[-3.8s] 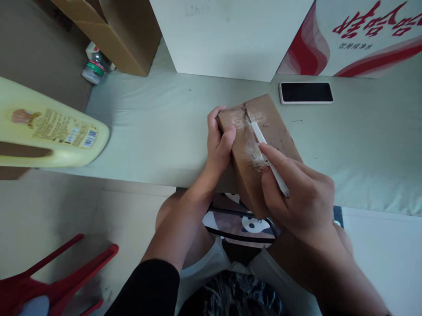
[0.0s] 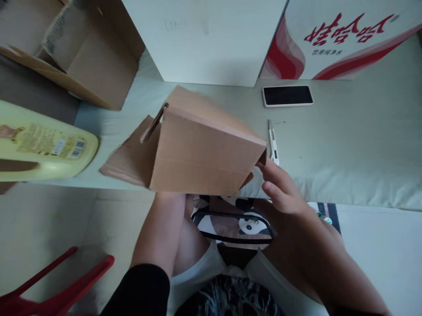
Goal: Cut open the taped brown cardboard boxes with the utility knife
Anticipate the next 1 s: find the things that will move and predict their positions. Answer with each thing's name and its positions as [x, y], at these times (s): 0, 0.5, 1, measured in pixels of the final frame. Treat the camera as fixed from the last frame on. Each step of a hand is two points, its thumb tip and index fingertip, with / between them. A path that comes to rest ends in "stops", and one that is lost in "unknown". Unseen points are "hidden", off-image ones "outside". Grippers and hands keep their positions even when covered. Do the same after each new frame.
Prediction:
small brown cardboard box: [201, 145] [241, 124] [252, 121]
right hand: [260, 185]/[241, 164] [253, 172]/[259, 159] [253, 162]/[259, 155]

